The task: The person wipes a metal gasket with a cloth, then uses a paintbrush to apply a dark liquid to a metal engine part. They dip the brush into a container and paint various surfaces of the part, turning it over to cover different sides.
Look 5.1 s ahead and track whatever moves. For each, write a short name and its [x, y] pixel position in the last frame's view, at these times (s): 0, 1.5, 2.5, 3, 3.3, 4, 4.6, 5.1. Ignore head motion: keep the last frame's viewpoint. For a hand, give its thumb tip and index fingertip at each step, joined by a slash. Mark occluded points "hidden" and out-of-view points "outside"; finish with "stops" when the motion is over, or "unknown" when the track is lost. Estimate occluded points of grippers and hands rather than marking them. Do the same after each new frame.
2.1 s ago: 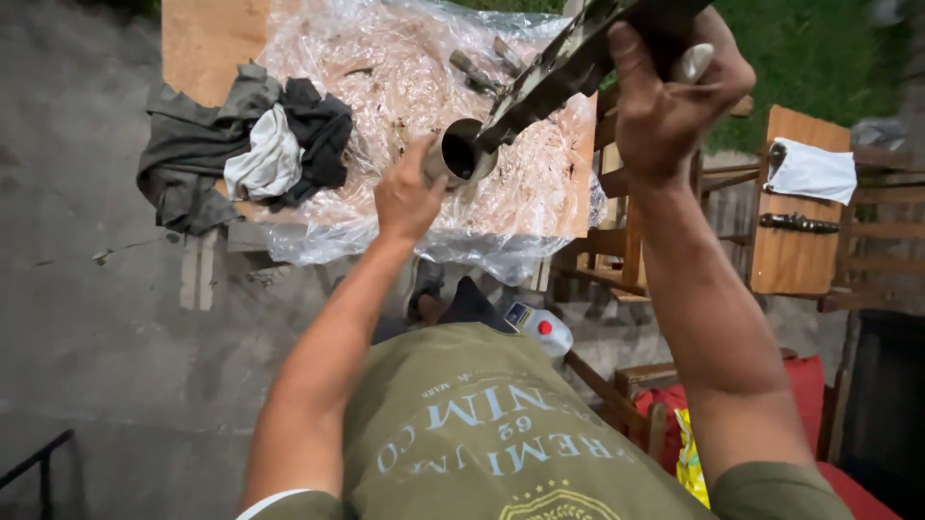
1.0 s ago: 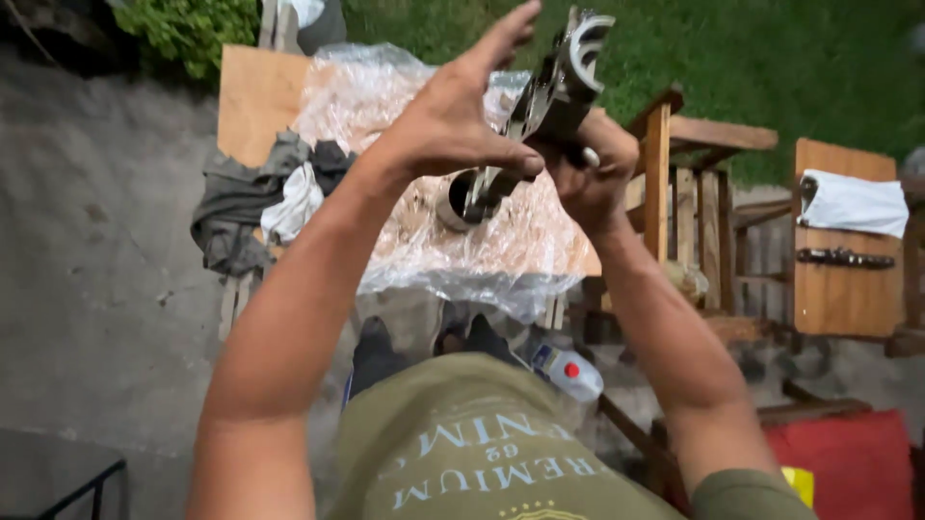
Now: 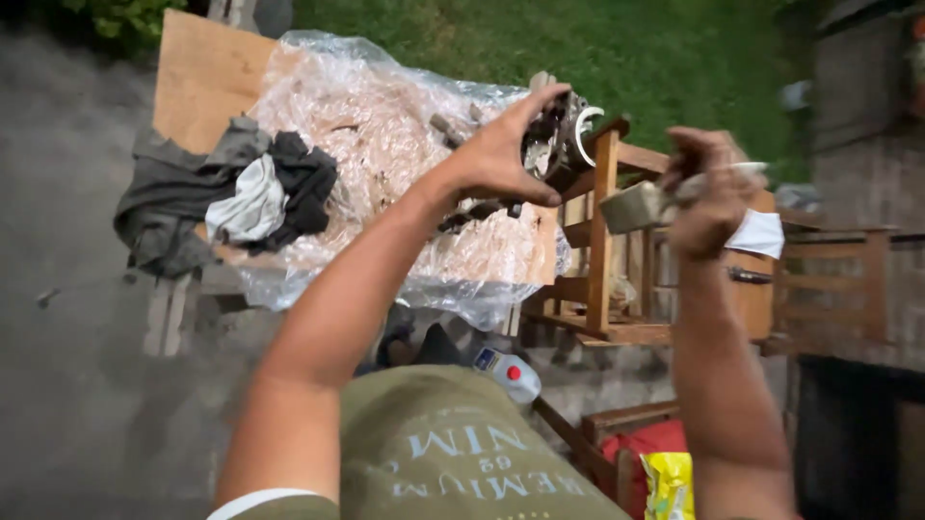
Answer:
long metal engine part: [546, 152] [546, 166] [536, 168] [544, 161] stops
white-handled paintbrush: [679, 195] [704, 29] [703, 52] [740, 15] [613, 108] [595, 210] [622, 244] [614, 220]
left hand: [555, 201]/[568, 86] [542, 208]/[555, 115] [507, 206]/[545, 117] [527, 211]/[548, 110] [536, 199]/[557, 112] [503, 184]/[548, 112] [515, 206]/[550, 108] [547, 198]/[559, 108]
right hand: [720, 149]/[676, 136] outside outside/[731, 11] outside/[722, 16] [566, 111]/[589, 84] [601, 227]/[601, 207] [633, 269]/[636, 247] [617, 235]/[616, 214]

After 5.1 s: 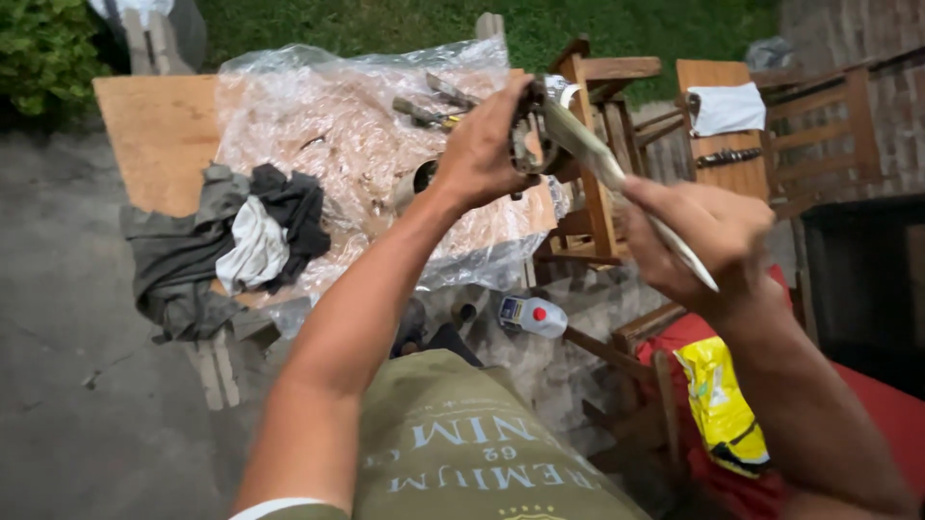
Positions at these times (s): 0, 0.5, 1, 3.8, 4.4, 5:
long metal engine part: [532, 133] [546, 124] [534, 136] hidden [494, 143] [527, 128]
white-handled paintbrush: [624, 188] [742, 150] [693, 111] [506, 165] [500, 166] [495, 167]
left hand: [545, 164]/[535, 74] [535, 169]/[542, 65] [533, 179]/[526, 74] unknown
right hand: [631, 201]/[625, 182] [776, 142]/[767, 143] [722, 91]/[712, 100] [509, 161]/[508, 163] [452, 161]/[472, 156] [491, 164]/[490, 161]

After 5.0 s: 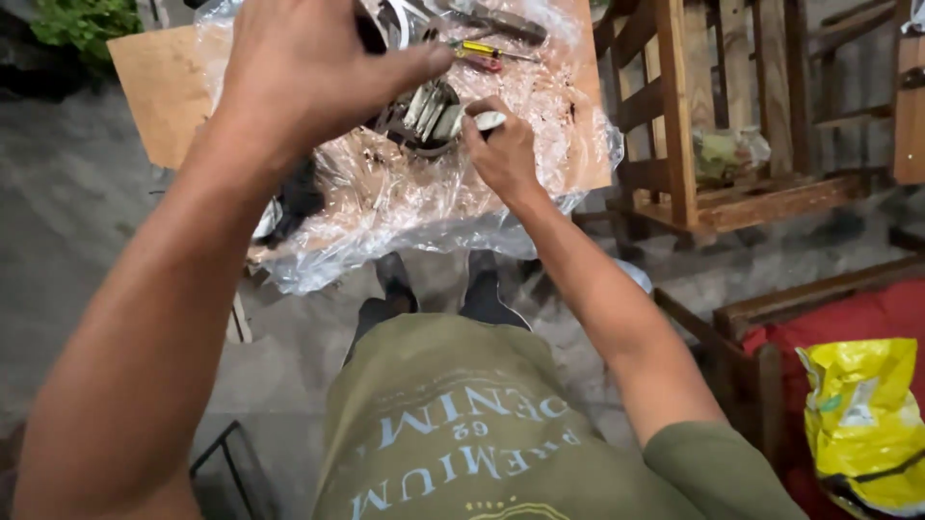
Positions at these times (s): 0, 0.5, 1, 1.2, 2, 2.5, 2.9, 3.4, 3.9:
long metal engine part: [412, 90] [428, 116] [427, 125] [421, 122] [423, 116] [415, 130] [397, 121] [404, 117] [422, 117]
white-handled paintbrush: [474, 123] [521, 88] [532, 107] [539, 115] [557, 139] [562, 172] [506, 246] [421, 282] [388, 296]
left hand: [450, 60]/[383, 16] [453, 78]/[401, 81] [457, 78]/[392, 98] [456, 74]/[411, 82] [412, 96]/[403, 53] [406, 148]/[401, 53] [409, 124]/[417, 65] [421, 119]/[425, 59] [392, 94]/[455, 48]
right hand: [467, 119]/[469, 115] [519, 81]/[517, 79] [546, 96]/[543, 96] [550, 117]/[549, 115] [599, 137]/[596, 136] [598, 192]/[595, 179] [541, 273]/[543, 264] [432, 299]/[429, 297] [390, 333]/[389, 314]

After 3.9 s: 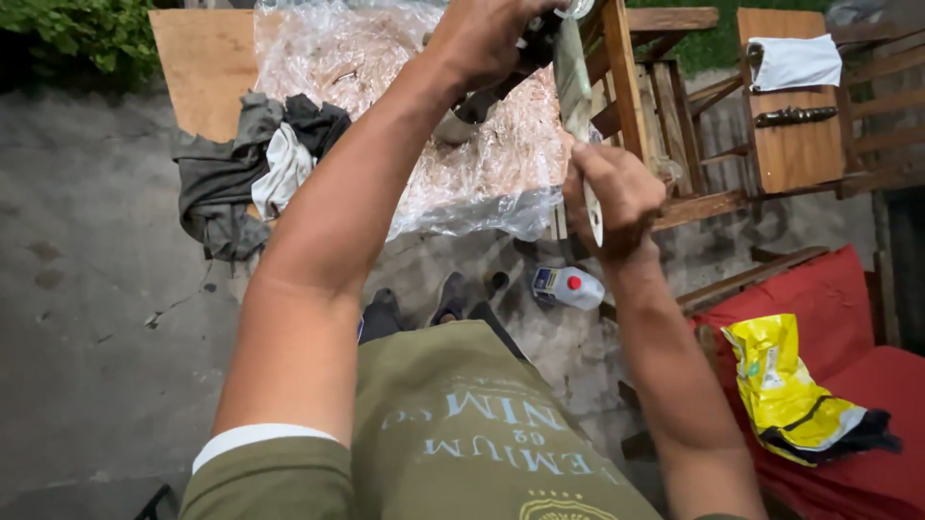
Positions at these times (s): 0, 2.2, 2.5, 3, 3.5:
long metal engine part: [523, 58] [511, 73] [522, 74] [563, 43] [574, 48]
white-handled paintbrush: [581, 130] [591, 147] [599, 93] [608, 90] [663, 74]
left hand: [500, 39]/outside [579, 37]/[544, 19] [571, 27]/[542, 16] [560, 22]/[545, 7] [571, 28]/[569, 11]
right hand: [576, 165]/[574, 151] [599, 155]/[600, 147] [616, 95]/[612, 87] [625, 88]/[612, 88] [677, 78]/[675, 75]

